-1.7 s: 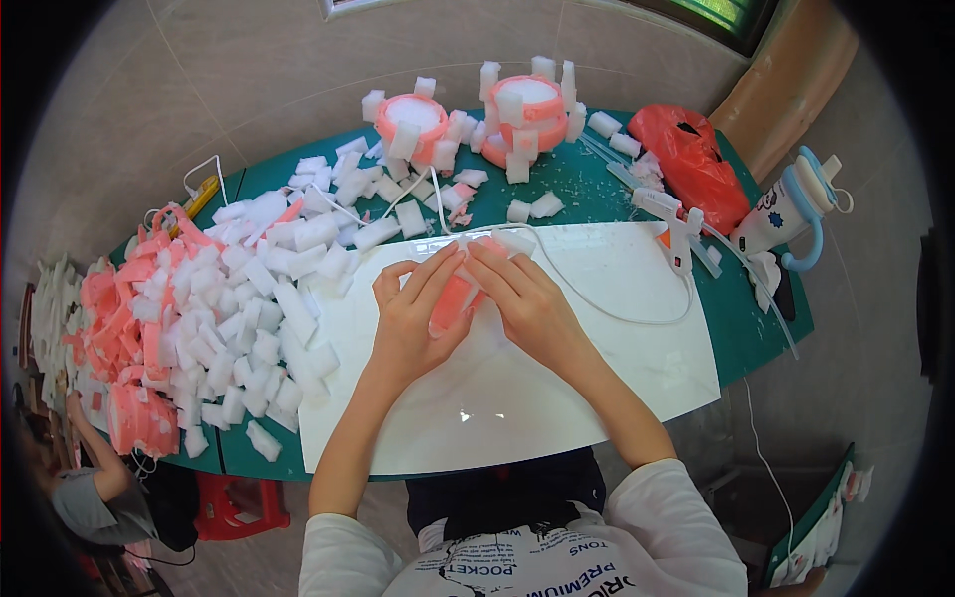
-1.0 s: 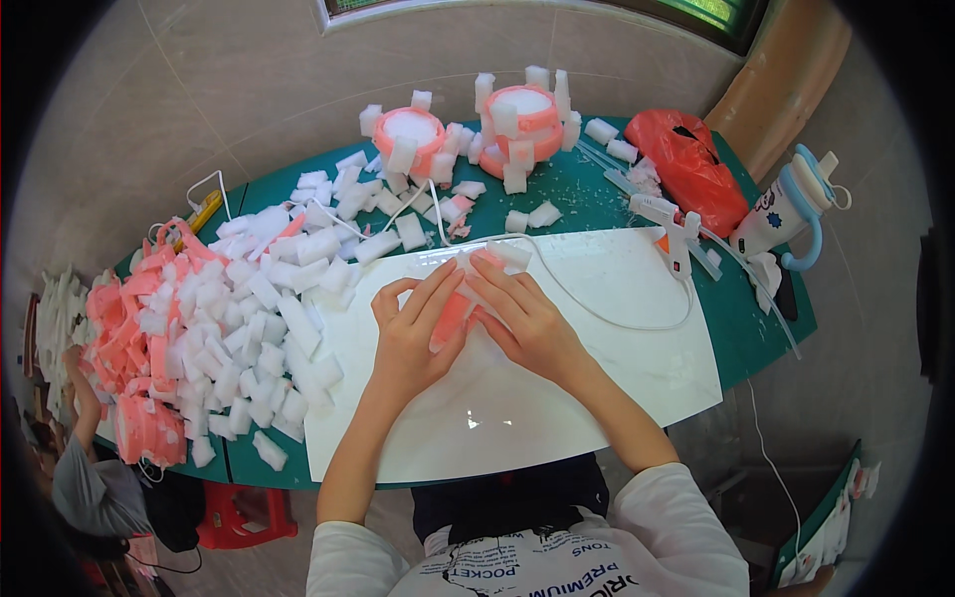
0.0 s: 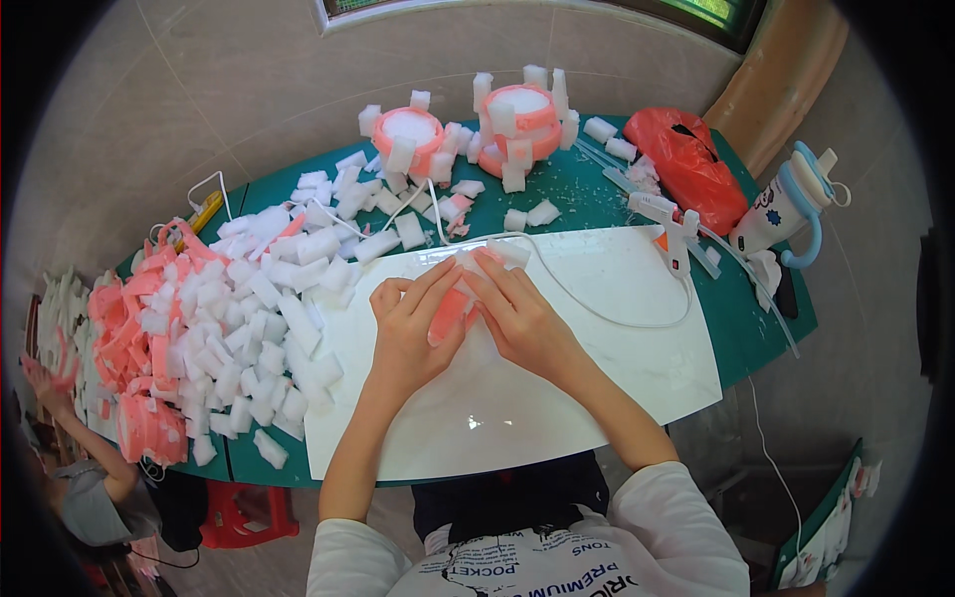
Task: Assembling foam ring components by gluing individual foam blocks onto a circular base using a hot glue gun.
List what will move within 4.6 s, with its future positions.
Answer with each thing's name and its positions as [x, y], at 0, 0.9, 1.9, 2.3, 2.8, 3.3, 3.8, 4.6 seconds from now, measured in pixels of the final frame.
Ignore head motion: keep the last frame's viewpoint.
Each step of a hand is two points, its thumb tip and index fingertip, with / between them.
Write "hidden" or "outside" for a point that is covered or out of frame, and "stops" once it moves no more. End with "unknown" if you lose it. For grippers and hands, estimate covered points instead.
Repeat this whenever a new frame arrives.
pink foam ring with white base: [457, 301] [456, 302] [458, 305] [466, 295] [482, 276] [446, 263] [451, 273] [471, 269]
left hand: [454, 321]/[460, 273] [460, 322]/[457, 270] [460, 326]/[455, 272] [403, 295]/[408, 270] [467, 331]/[455, 302] [416, 283]/[396, 251] [421, 292]/[417, 257] [440, 290]/[439, 261]
right hand: [486, 308]/[468, 275] [482, 313]/[464, 276] [492, 317]/[473, 285] [505, 296]/[493, 257] [523, 272]/[526, 235] [500, 286]/[513, 241] [478, 312]/[501, 272] [672, 283]/[682, 273]

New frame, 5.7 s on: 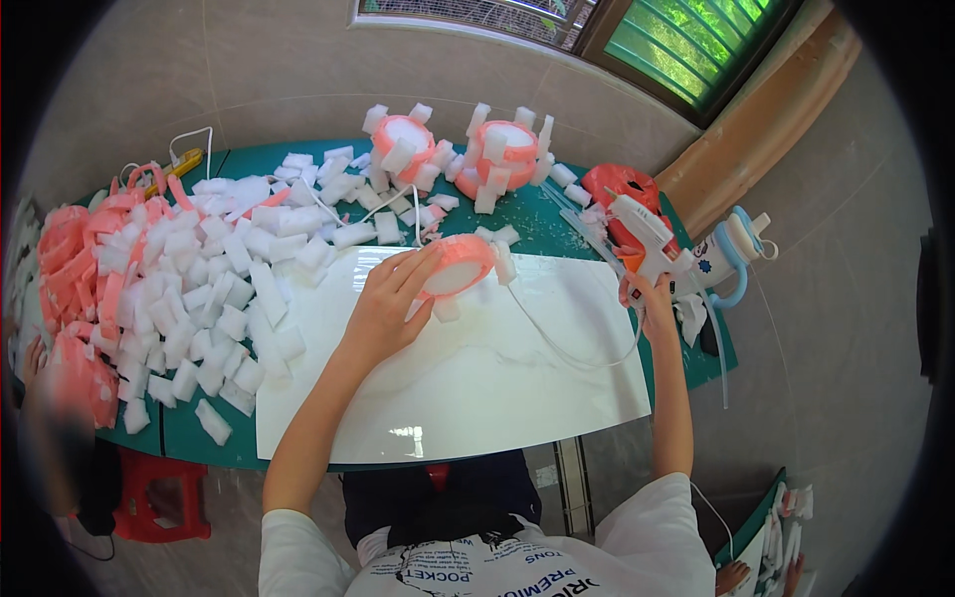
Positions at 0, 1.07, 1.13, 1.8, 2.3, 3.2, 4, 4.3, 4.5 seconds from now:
white hot glue gun: [652, 243] [543, 272] [544, 272] [547, 275] [539, 272] [551, 284] [618, 249] stops
right hand: [627, 271]/[621, 256] [535, 324]/[530, 311] [536, 324]/[532, 312] [539, 327]/[534, 306] [535, 329]/[527, 303] [547, 337]/[545, 322] [614, 267]/[617, 264] [608, 271]/[618, 266] [612, 286]/[629, 275]

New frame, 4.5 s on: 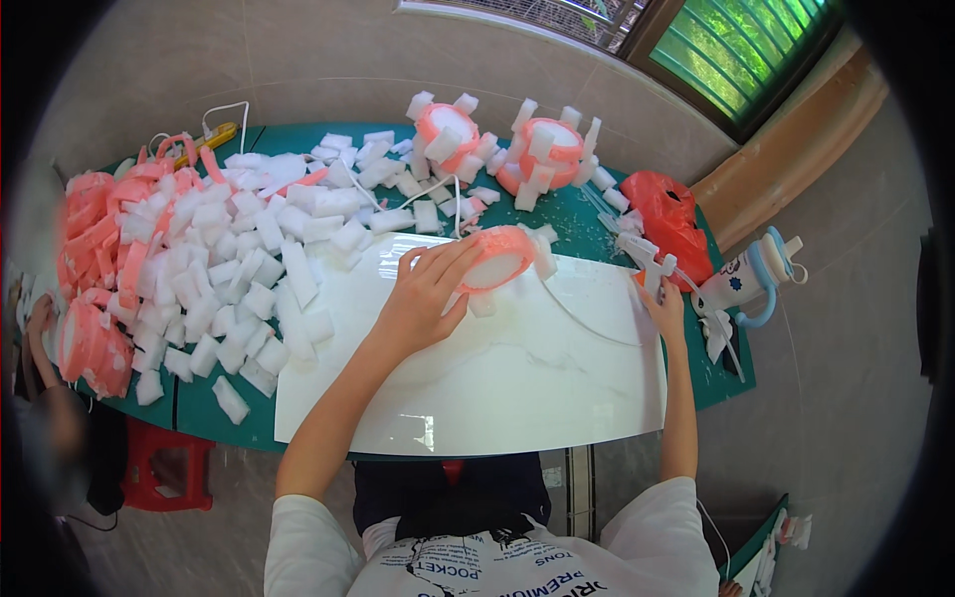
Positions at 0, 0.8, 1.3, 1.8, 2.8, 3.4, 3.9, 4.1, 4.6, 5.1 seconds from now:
long white foam block: [300, 272] [300, 272] [287, 261] [276, 250] [512, 252] [508, 255] [508, 250] [512, 250] [510, 257] [503, 255]
left hand: [458, 298]/[476, 248] [477, 301]/[488, 247] [481, 305]/[485, 249] [478, 305]/[484, 250] [467, 309]/[475, 251] [468, 317]/[480, 252] [465, 316]/[478, 254] [465, 319]/[481, 257] stops
right hand: [639, 293]/[657, 284] [303, 337]/[284, 320] [287, 294]/[279, 279] [277, 264]/[276, 234] [504, 266]/[510, 236] [503, 272]/[505, 244] [505, 264]/[508, 233] [512, 266]/[511, 232] [508, 277]/[505, 238] [504, 274]/[502, 236]

